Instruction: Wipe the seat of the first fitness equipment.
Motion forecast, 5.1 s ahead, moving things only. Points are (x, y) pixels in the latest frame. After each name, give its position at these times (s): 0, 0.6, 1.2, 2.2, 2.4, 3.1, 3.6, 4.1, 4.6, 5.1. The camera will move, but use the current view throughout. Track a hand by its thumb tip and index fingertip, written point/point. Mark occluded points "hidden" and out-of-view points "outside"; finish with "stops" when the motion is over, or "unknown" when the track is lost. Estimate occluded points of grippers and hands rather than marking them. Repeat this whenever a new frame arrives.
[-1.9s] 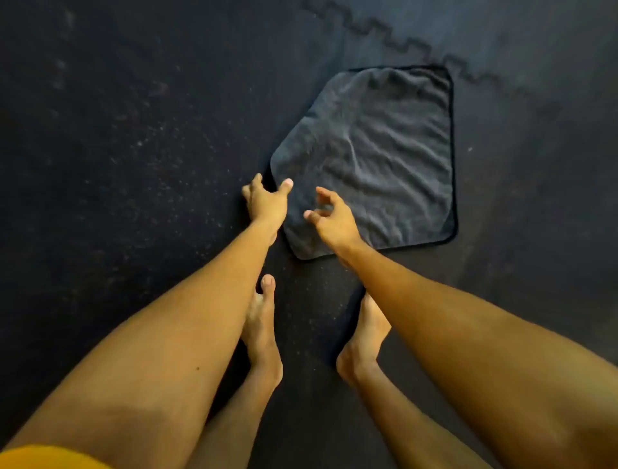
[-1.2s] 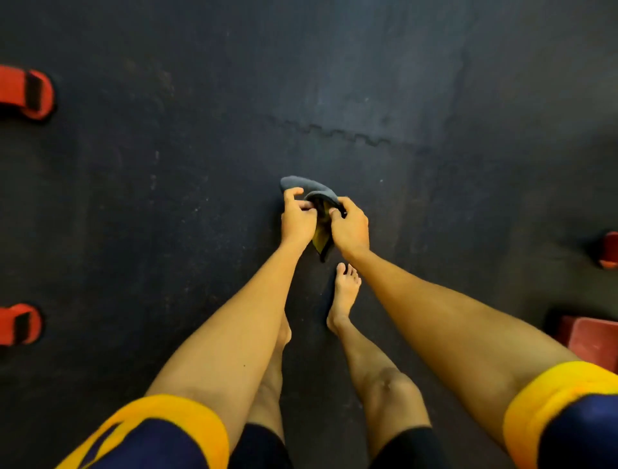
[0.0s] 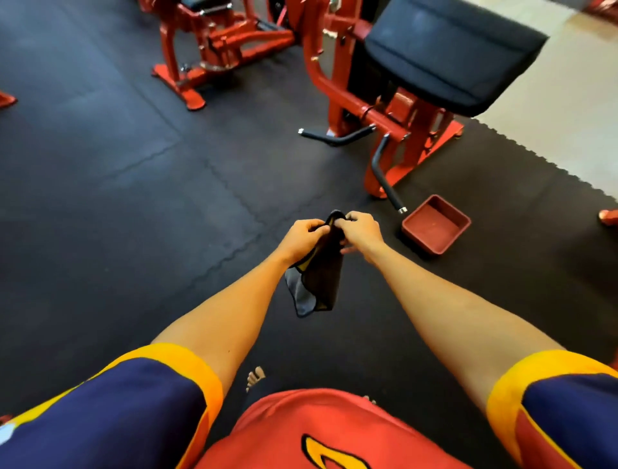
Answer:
gray and yellow towel: (319, 266) (492, 272) (614, 233) outside outside (593, 103) (566, 59) (520, 47) (486, 42) (475, 45)
left hand: (327, 229)/(331, 234) (501, 256)/(497, 252) outside outside outside (615, 62)/(616, 63) (596, 31)/(600, 26) (535, 31)/(535, 32) (487, 36)/(481, 36) (481, 41)/(470, 39)
right hand: (338, 223)/(339, 227) (552, 249)/(570, 244) outside outside outside outside (605, 30)/(590, 43) (548, 21)/(539, 28) (506, 27)/(494, 28) (486, 32)/(478, 23)

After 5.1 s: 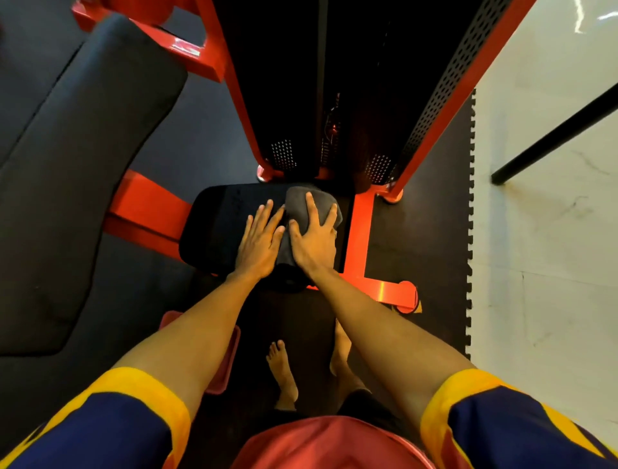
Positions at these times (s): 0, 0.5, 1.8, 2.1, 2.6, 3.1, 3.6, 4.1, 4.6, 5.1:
gray and yellow towel: (309, 222) (304, 256) (307, 231) (308, 229) (309, 209) (301, 202) (294, 194) (292, 198) (304, 201) (301, 198)
left hand: (279, 226)/(279, 205) (282, 232)/(277, 205) (276, 230)/(276, 206) (276, 230)/(277, 206) (263, 228)/(253, 207) (256, 227)/(242, 207) (251, 226)/(233, 207) (254, 225)/(235, 208) stops
right hand: (292, 219)/(311, 193) (284, 254)/(300, 228) (295, 216)/(321, 198) (293, 224)/(316, 204) (278, 213)/(282, 188) (268, 210)/(269, 185) (260, 195)/(264, 178) (256, 189)/(262, 175) (267, 189)/(275, 173) (267, 194)/(276, 174)

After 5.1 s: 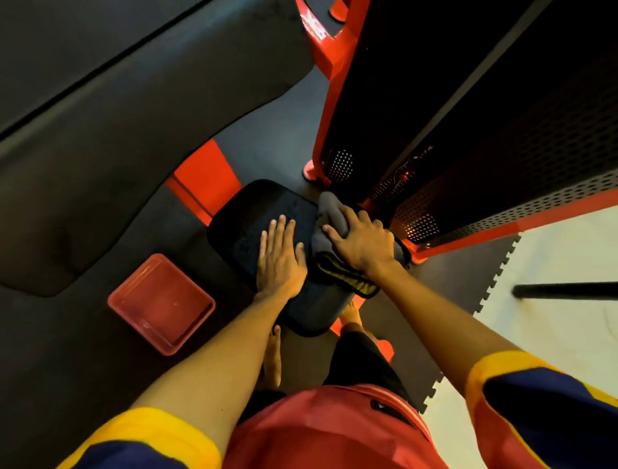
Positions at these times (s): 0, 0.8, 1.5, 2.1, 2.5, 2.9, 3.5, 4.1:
gray and yellow towel: (355, 246) (301, 208) (297, 207) (281, 199) (272, 197) (276, 200) (274, 195) (271, 218)
left hand: (297, 245)/(288, 221) (274, 248)/(251, 224) (264, 240)/(239, 225) (269, 241)/(241, 224) (265, 235)/(241, 224) (266, 235)/(242, 224) (260, 243)/(231, 235) (273, 271)/(244, 277)
right hand: (326, 226)/(341, 207) (274, 209)/(273, 184) (283, 228)/(263, 211) (254, 210)/(247, 186) (251, 186)/(257, 183) (252, 188)/(259, 180) (251, 204)/(239, 189) (263, 246)/(238, 235)

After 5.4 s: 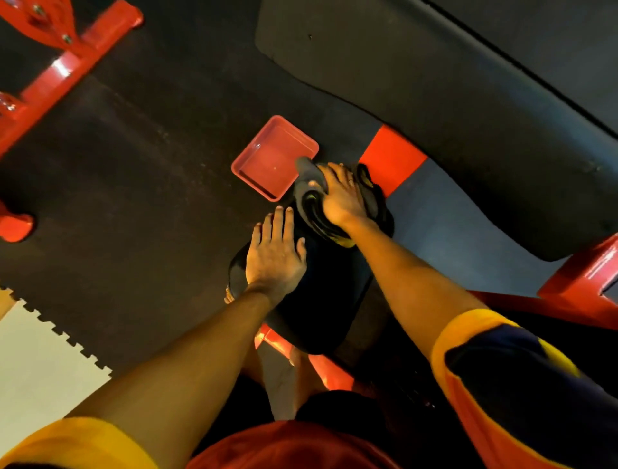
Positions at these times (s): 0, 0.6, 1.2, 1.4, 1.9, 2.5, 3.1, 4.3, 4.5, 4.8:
gray and yellow towel: (338, 201) (319, 196) (347, 213) (339, 214) (338, 229) (330, 266) (332, 247) (290, 217) (305, 208) (304, 228)
left hand: (300, 238)/(285, 212) (301, 237)/(287, 217) (300, 238)/(280, 208) (299, 240)/(282, 208) (279, 251)/(262, 227) (272, 263)/(256, 237) stops
right hand: (312, 185)/(320, 168) (292, 188)/(300, 186) (336, 212)/(332, 181) (298, 205)/(313, 181) (293, 221)/(310, 203) (294, 273)/(298, 241) (305, 261)/(305, 229) (266, 205)/(271, 205) (273, 199)/(282, 195) (274, 245)/(272, 214)

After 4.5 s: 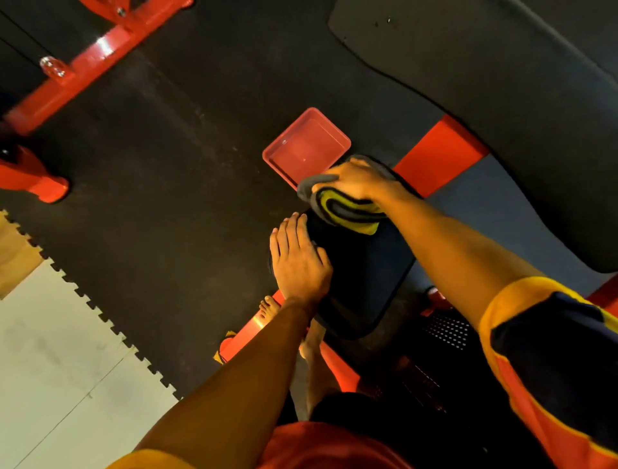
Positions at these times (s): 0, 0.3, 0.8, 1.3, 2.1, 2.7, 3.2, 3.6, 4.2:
gray and yellow towel: (347, 196) (347, 215) (361, 244) (358, 253) (332, 212) (320, 223) (328, 231) (309, 237) (297, 257)
left hand: (316, 248)/(299, 218) (315, 247)/(299, 218) (304, 249)/(292, 223) (298, 265)/(274, 245) (292, 263)/(268, 242) (294, 261)/(273, 241) (276, 244)/(277, 233) (252, 269)/(264, 262) (234, 295)/(247, 282)
right hand: (318, 184)/(325, 182) (316, 228)/(316, 198) (321, 245)/(330, 207) (314, 256)/(314, 222) (293, 201)/(290, 193) (278, 220)/(283, 212) (293, 222)/(299, 199) (277, 226)/(282, 201) (263, 281)/(248, 243)

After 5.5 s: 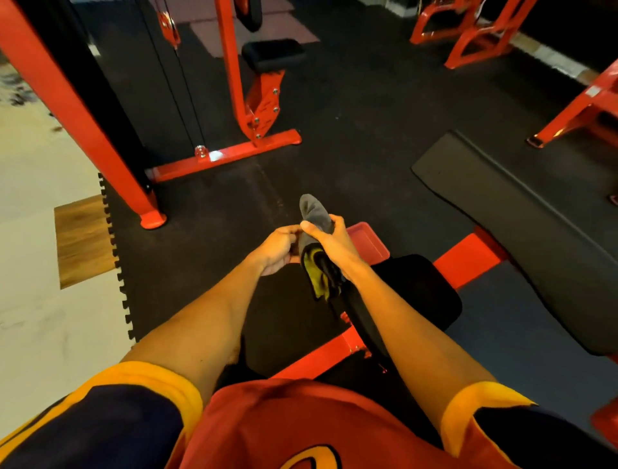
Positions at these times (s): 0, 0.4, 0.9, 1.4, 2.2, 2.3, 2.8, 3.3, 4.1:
gray and yellow towel: (319, 247) (269, 186) (309, 150) (395, 146) (433, 150) (438, 151) (449, 151) (448, 177) (432, 160)
left hand: (299, 239)/(315, 231) (266, 175)/(261, 154) (322, 132)/(328, 129) (395, 130)/(394, 129) (444, 120)/(448, 127) (464, 117)/(460, 124) (482, 148)/(493, 159) (488, 159)/(505, 170) (489, 158)/(506, 171)
right hand: (301, 224)/(323, 219) (272, 184)/(276, 170) (311, 134)/(325, 139) (422, 137)/(427, 142) (459, 159)/(463, 161) (469, 158)/(476, 159) (473, 122)/(490, 154) (472, 169)/(486, 186) (456, 154)/(465, 169)

